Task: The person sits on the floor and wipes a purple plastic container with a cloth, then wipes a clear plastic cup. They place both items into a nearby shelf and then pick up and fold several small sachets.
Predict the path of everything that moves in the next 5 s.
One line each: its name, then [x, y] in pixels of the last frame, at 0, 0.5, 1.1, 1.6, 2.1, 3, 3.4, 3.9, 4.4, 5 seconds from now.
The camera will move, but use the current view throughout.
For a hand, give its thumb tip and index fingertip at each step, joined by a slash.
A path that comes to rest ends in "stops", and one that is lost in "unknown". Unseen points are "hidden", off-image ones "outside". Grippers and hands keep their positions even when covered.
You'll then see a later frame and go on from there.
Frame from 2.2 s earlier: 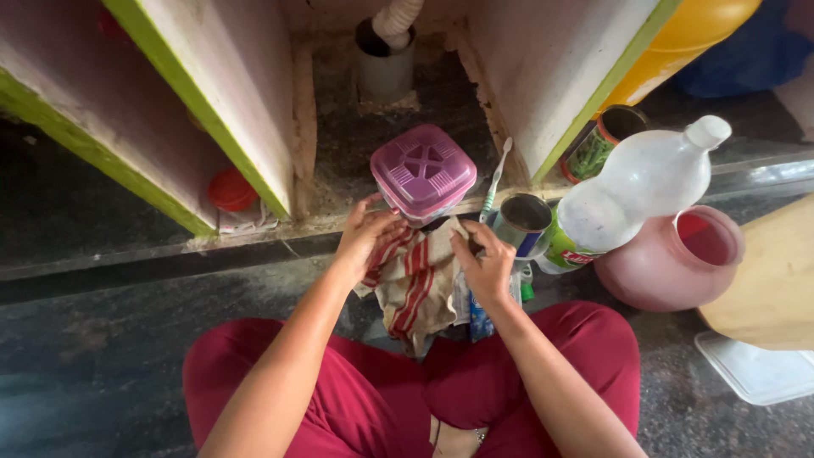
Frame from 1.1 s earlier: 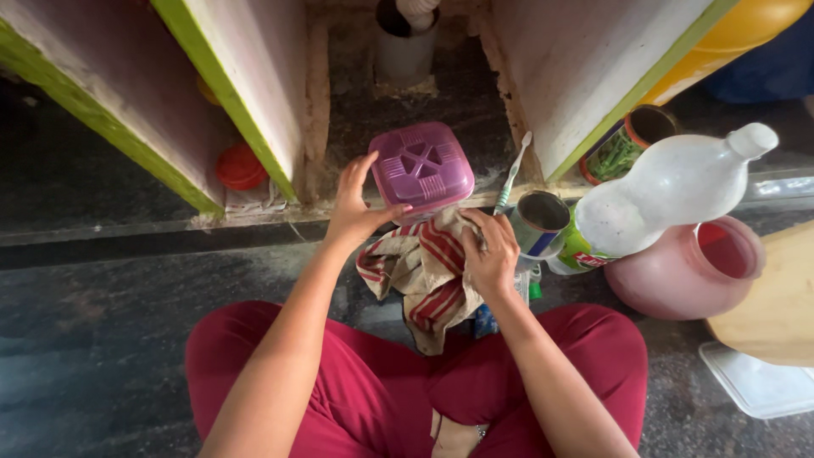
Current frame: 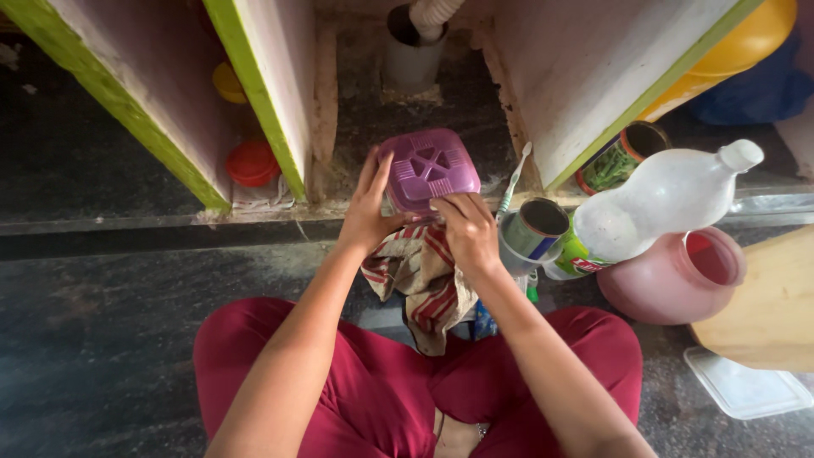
beige cloth with red stripes: [424, 276] [424, 277] [418, 279] [428, 276] [417, 278] [449, 256] [431, 281] [426, 278] [426, 278] [416, 291]
right hand: [451, 212]/[438, 202] [440, 218]/[432, 205] [431, 223]/[422, 208] [467, 208]/[458, 199] [446, 224]/[436, 196] [529, 181]/[530, 181] [434, 183]/[436, 171] [451, 209]/[446, 181] [449, 208]/[442, 181] [419, 221]/[417, 190]

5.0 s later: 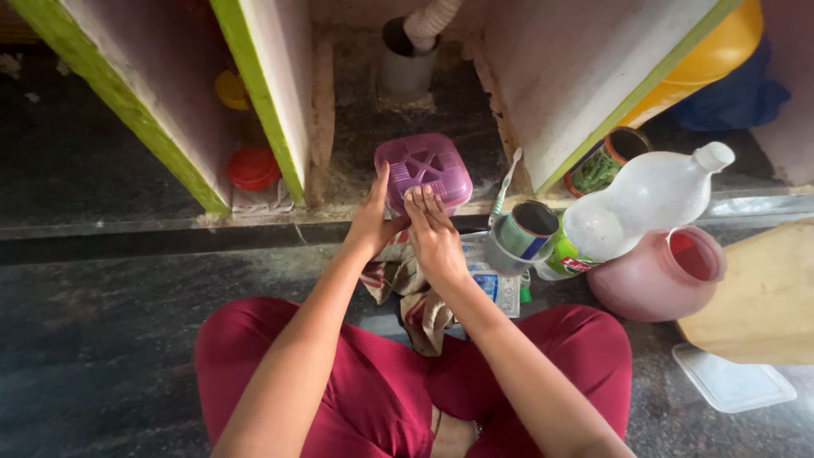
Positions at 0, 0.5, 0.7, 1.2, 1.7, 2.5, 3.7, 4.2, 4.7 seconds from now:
purple-lidded plastic container: [424, 174] [425, 173] [426, 174] [417, 174] [418, 189] [410, 183] [402, 189] stops
beige cloth with red stripes: [412, 290] [418, 291] [417, 289] [428, 273] [411, 285] [436, 273] [422, 295] [417, 294] [425, 298]
left hand: [409, 221]/[383, 161] [405, 221]/[383, 162] [411, 220]/[383, 163] [422, 215]/[372, 159] [397, 188]/[364, 161] [427, 218]/[421, 186] [423, 236]/[402, 184] [403, 237]/[386, 168] [412, 240]/[394, 175]
right hand: [415, 223]/[412, 193] [409, 216]/[399, 186] [433, 217]/[414, 187] [464, 185]/[464, 160] [444, 231]/[455, 199] [465, 187]/[456, 171] [435, 232]/[427, 214] [417, 211]/[403, 187] [416, 204]/[410, 192]

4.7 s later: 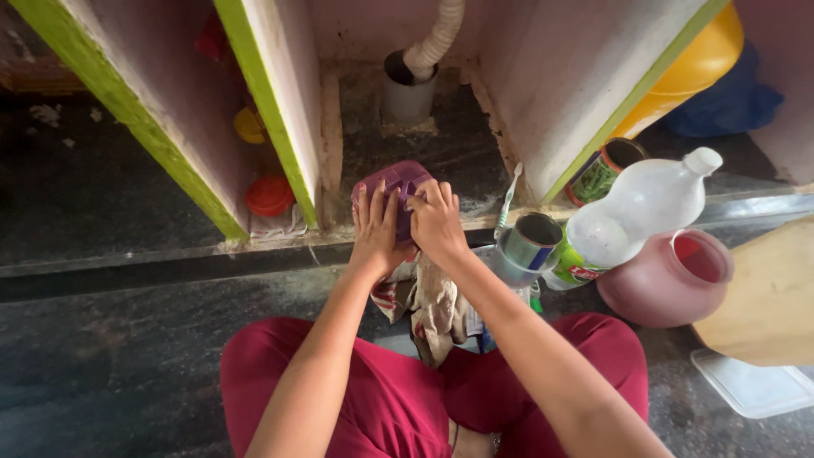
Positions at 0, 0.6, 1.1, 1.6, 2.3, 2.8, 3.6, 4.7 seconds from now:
beige cloth with red stripes: [430, 303] [426, 297] [423, 298] [432, 291] [423, 298] [429, 291] [423, 299] [432, 286]
right hand: [416, 214]/[410, 203] [439, 237]/[428, 211] [432, 242]/[419, 225] [444, 195]/[440, 183] [445, 247]/[431, 229] [446, 204]/[437, 197] [445, 241]/[430, 237] [441, 188]/[431, 182]

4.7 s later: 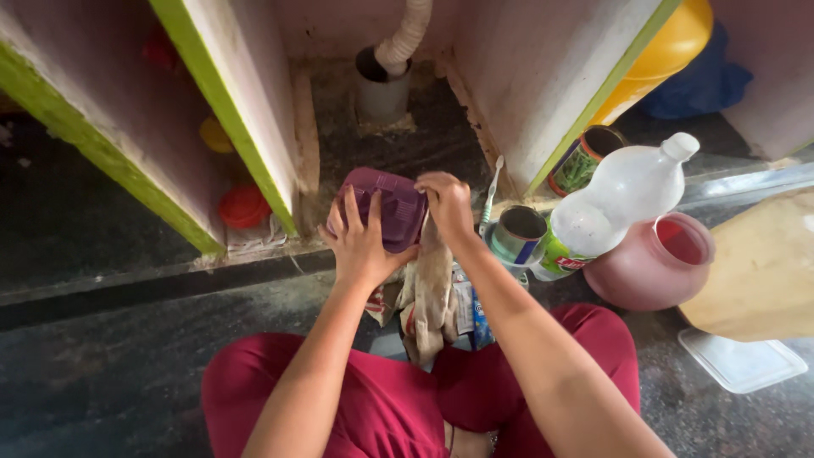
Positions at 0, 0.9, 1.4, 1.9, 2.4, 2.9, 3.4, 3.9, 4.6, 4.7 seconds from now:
right hand: [429, 189]/[418, 184] [434, 227]/[434, 208] [437, 223]/[430, 214] [404, 173]/[398, 165] [430, 211]/[417, 199] [438, 233]/[430, 220] [437, 215]/[418, 201] [413, 179]/[394, 171] [451, 237]/[433, 223] [450, 240]/[434, 227]

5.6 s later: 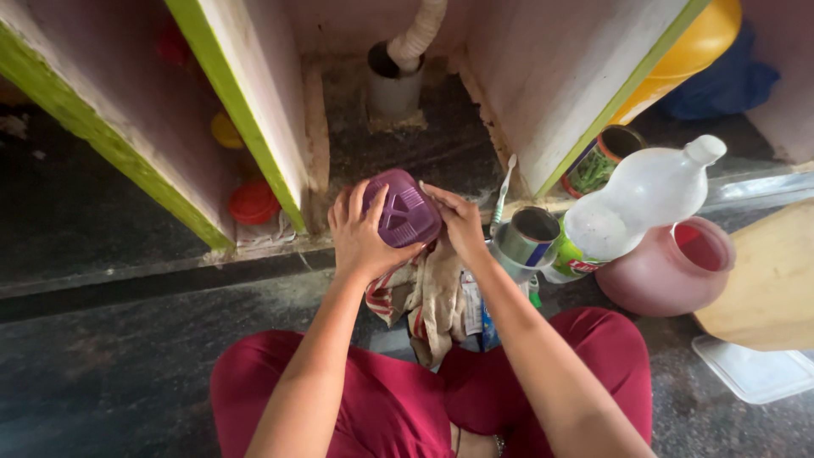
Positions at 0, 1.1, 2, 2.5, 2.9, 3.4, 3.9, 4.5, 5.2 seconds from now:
purple-lidded plastic container: [396, 210] [386, 203] [381, 208] stops
beige cloth with red stripes: [426, 295] [421, 289] [435, 294] [432, 284] [420, 280] [411, 285] [410, 293] stops
left hand: [418, 246]/[386, 189] [393, 217]/[376, 186] [440, 268]/[435, 261] [418, 207]/[416, 194] [407, 195]/[400, 169] [410, 189]/[397, 169] [411, 192]/[398, 170] [415, 196]/[396, 170] [427, 205]/[380, 162]
right hand: [439, 206]/[426, 184] [435, 251]/[444, 217] [464, 250]/[492, 209] [475, 252]/[468, 264] [457, 218]/[445, 226] [435, 210]/[432, 189] [429, 218]/[423, 202] [414, 228]/[429, 207] [430, 227]/[408, 218]

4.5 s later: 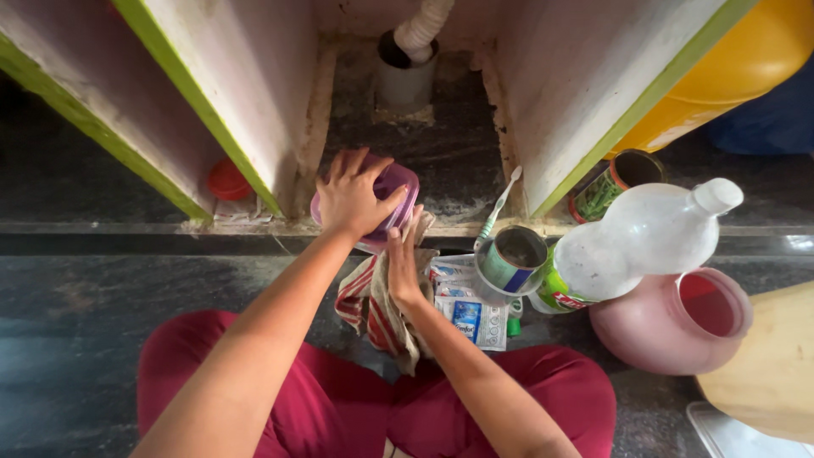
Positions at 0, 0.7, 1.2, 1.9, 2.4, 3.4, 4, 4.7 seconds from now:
beige cloth with red stripes: [379, 299] [389, 300] [396, 299] [392, 292] [377, 300] [386, 300] [388, 297] [371, 300]
left hand: [402, 194]/[388, 163] [414, 207]/[372, 153] [415, 223]/[388, 160] [418, 195]/[390, 150] [416, 212]/[408, 164] [412, 205]/[404, 157] [400, 218]/[397, 165] [397, 220]/[398, 167]
right hand: [394, 229]/[422, 209] [418, 230]/[401, 216] [430, 223]/[412, 220] [445, 233]/[432, 220] [396, 260]/[415, 233] [421, 225]/[421, 205] [434, 228]/[435, 211] [378, 256]/[399, 228]

